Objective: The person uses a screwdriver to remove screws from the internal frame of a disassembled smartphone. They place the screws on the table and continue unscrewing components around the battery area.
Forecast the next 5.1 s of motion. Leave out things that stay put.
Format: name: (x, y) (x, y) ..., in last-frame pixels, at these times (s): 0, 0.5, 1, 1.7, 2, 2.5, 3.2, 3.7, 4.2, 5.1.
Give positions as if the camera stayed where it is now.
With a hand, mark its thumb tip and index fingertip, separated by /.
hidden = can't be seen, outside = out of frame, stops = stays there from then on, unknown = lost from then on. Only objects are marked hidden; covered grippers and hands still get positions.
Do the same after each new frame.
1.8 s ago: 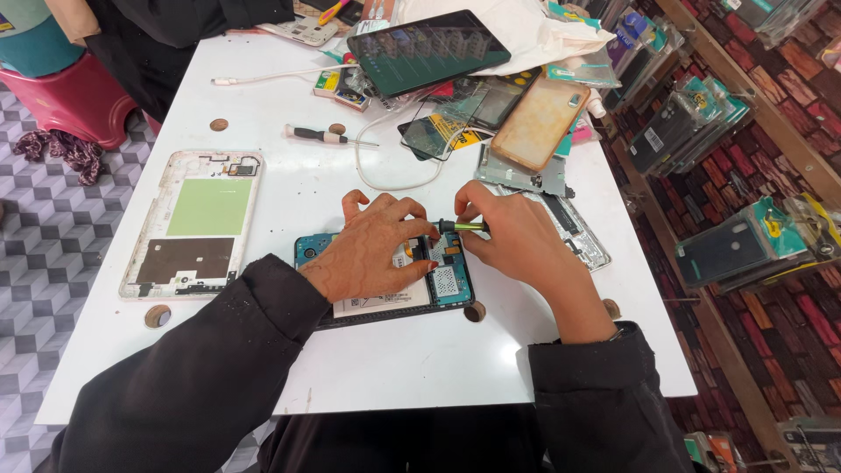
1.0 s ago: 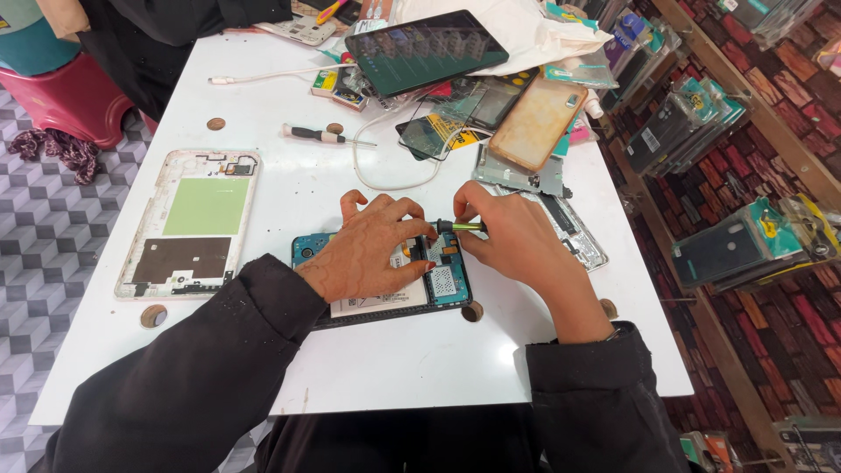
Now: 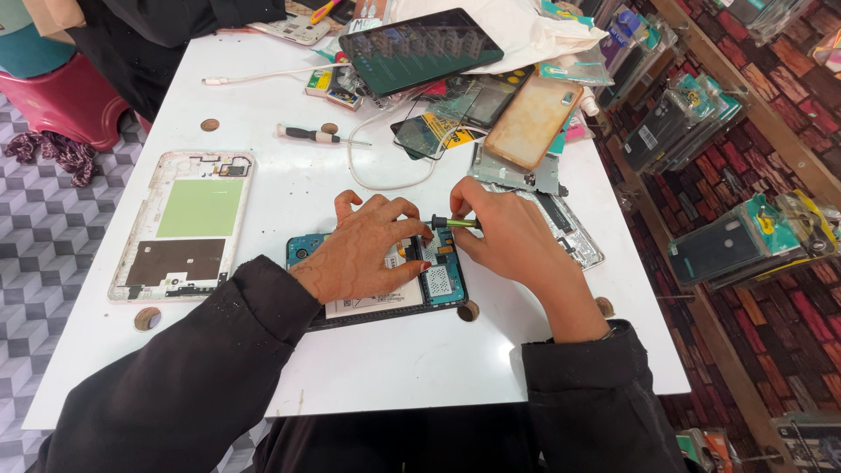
green and black screwdriver: (460, 223) (460, 223) (460, 223) (459, 224) (461, 227) (460, 229) (460, 233) (460, 232) (461, 233) (471, 186)
left hand: (421, 272)/(426, 245) (421, 272)/(425, 244) (421, 272)/(426, 245) (421, 272)/(425, 245) (421, 272)/(425, 245) (420, 272)/(425, 241) (421, 272)/(426, 243) (422, 272)/(425, 243) (422, 273)/(425, 243) (441, 279)/(440, 245)
right hand: (454, 233)/(460, 207) (455, 233)/(461, 206) (454, 232)/(461, 204) (456, 233)/(461, 204) (459, 236)/(461, 208) (453, 239)/(457, 213) (461, 238)/(455, 217) (460, 239)/(456, 216) (462, 239)/(456, 221) (470, 176)/(483, 146)

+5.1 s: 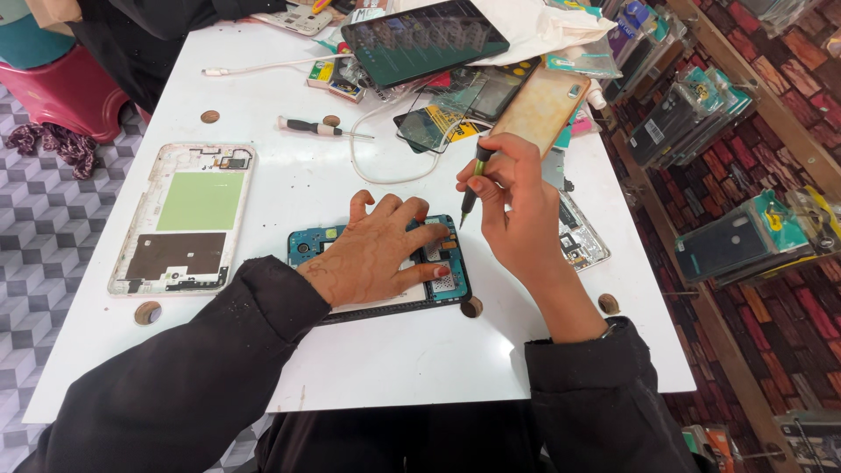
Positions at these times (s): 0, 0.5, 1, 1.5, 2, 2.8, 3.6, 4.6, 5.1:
green and black screwdriver: (474, 181) (468, 185) (467, 185) (458, 186) (463, 181) (463, 175) (456, 180) stops
right hand: (473, 171)/(486, 140) (468, 176)/(483, 146) (466, 178)/(479, 148) (457, 189)/(465, 153) (455, 196)/(475, 149) (458, 200)/(470, 138) (451, 205)/(459, 146) (461, 198)/(456, 140) (448, 204)/(465, 144)

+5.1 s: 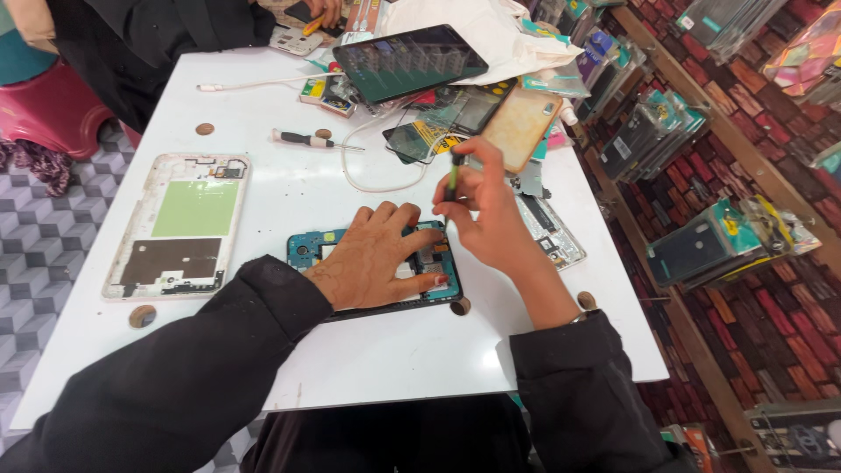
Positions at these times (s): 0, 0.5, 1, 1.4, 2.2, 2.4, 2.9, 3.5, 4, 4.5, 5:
green and black screwdriver: (451, 185) (444, 182) (480, 180) (502, 179) (553, 164) (557, 172) (546, 178) (471, 193) (445, 219) (440, 219) (433, 212)
left hand: (438, 285)/(437, 242) (439, 286)/(436, 239) (442, 288)/(436, 242) (430, 275)/(443, 238) (269, 196)/(286, 189) (265, 195)/(282, 196) (300, 192)/(319, 169) (387, 212)/(379, 201) (399, 219)/(382, 205) (400, 216)/(380, 207) (400, 210)/(385, 205)
right hand: (440, 207)/(456, 151) (427, 201)/(449, 146) (452, 165)/(509, 135) (494, 144)/(516, 136) (556, 144)/(556, 167) (554, 143)/(553, 164) (549, 153)/(541, 156) (434, 195)/(440, 180) (406, 224)/(414, 211) (415, 217)/(415, 205) (422, 213)/(419, 205)

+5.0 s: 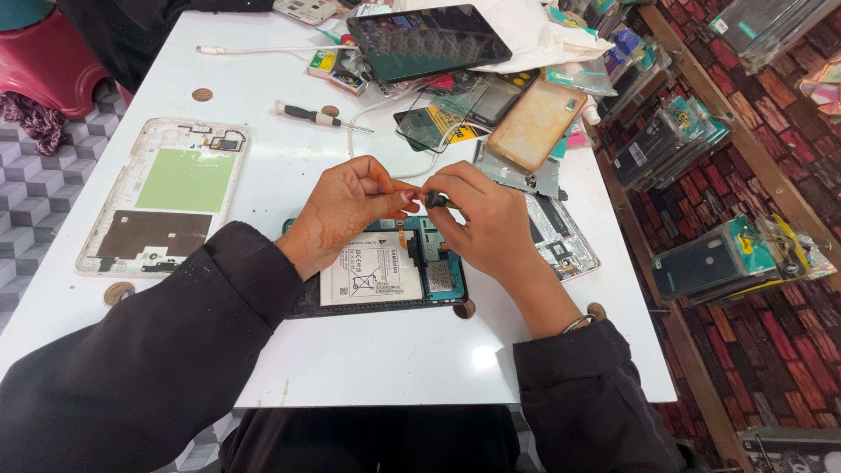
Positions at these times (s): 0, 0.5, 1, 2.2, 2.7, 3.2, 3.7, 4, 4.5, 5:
green and black screwdriver: (444, 202) (470, 186) (482, 190) (490, 181) (488, 184) (486, 184) (485, 187) (484, 188) (474, 190) (476, 189)
left hand: (408, 198)/(393, 191) (425, 247)/(423, 211) (417, 313)/(439, 243) (415, 293)/(430, 231) (415, 293)/(432, 230) (416, 294)/(430, 228) (416, 291)/(435, 229) (419, 283)/(432, 222) (393, 85)/(390, 9) (405, 93)/(412, 16)
right hand: (432, 203)/(429, 194) (446, 192)/(454, 185) (459, 202)/(461, 198) (467, 189)/(468, 192) (463, 195)/(466, 194) (464, 196)/(464, 195) (466, 194)/(464, 193) (469, 195)/(468, 189) stops

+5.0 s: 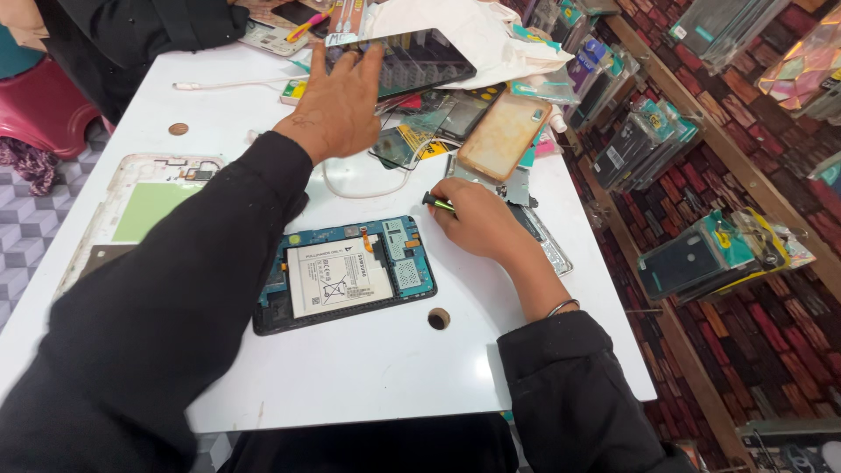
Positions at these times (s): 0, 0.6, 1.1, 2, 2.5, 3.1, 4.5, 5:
green and black screwdriver: (444, 205) (446, 207) (441, 230) (443, 242) (437, 245) (438, 244) (437, 239) (439, 234)
left hand: (370, 118)/(370, 46) (388, 331)/(396, 264) (411, 287)/(405, 247) stops
right hand: (436, 210)/(436, 202) (428, 226)/(430, 224) (428, 253)/(423, 244) (430, 271)/(429, 260) (426, 271)/(426, 264) (427, 269)/(425, 265) (424, 270)/(423, 257) (425, 265)/(426, 253)

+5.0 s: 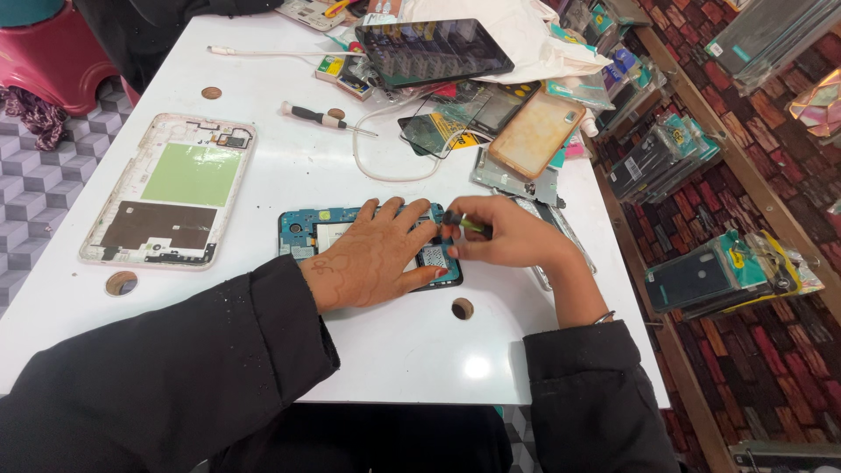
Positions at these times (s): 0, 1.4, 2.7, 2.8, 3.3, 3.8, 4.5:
green and black screwdriver: (469, 225) (453, 217) (453, 217) (453, 217) (453, 217) (453, 217) (472, 206)
black tablet: (434, 51) (435, 48) (435, 30) (435, 27) (436, 24) (433, 39) (436, 47)
left hand: (439, 275)/(430, 233) (439, 277)/(446, 261) (438, 272)/(445, 256) (436, 273)/(443, 256) (436, 274)/(445, 255) (441, 276)/(445, 261) (439, 281)/(450, 261)
right hand: (453, 254)/(454, 242) (491, 78)/(514, 69) (475, 80)/(502, 91) (475, 80)/(503, 91) (475, 80)/(502, 92) (481, 83)/(514, 42) (476, 181)/(475, 191)

